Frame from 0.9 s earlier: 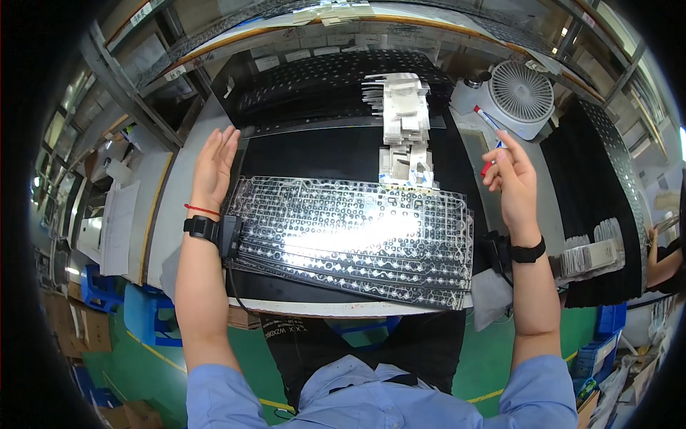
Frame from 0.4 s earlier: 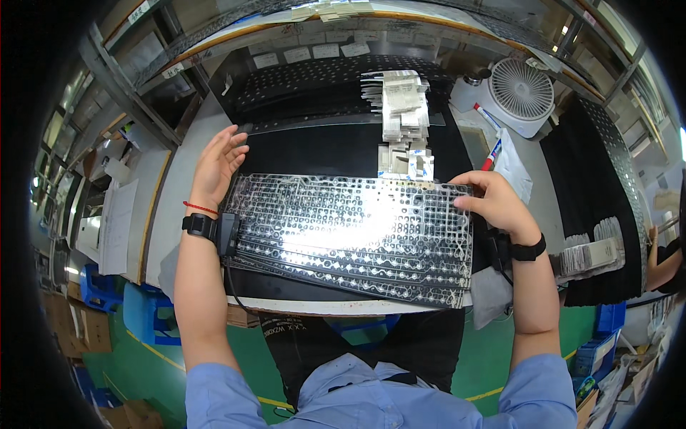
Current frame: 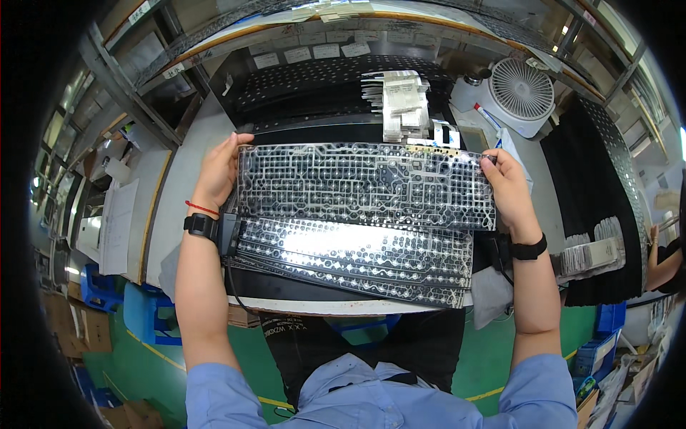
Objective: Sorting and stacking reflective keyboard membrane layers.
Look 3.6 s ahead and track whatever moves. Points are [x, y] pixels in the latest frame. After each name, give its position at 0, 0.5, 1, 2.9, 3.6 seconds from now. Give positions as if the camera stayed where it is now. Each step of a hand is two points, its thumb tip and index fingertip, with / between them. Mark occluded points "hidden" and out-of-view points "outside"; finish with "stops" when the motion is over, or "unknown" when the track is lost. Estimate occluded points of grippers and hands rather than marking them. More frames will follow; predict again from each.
reflective keyboard membrane sheet: [364, 184] [361, 153] [361, 150] [337, 90] [337, 90]
reflective keyboard membrane sheet: [350, 234] [350, 234] [350, 234] [353, 222] [358, 208]
left hand: [237, 136]/[252, 137] [234, 136]/[246, 139] [233, 134]/[244, 137] [225, 133]/[235, 125] [242, 139]/[256, 136]
right hand: [481, 161]/[477, 159] [489, 152]/[481, 157] [489, 152]/[482, 160] [452, 225]/[449, 197] [465, 181]/[462, 174]

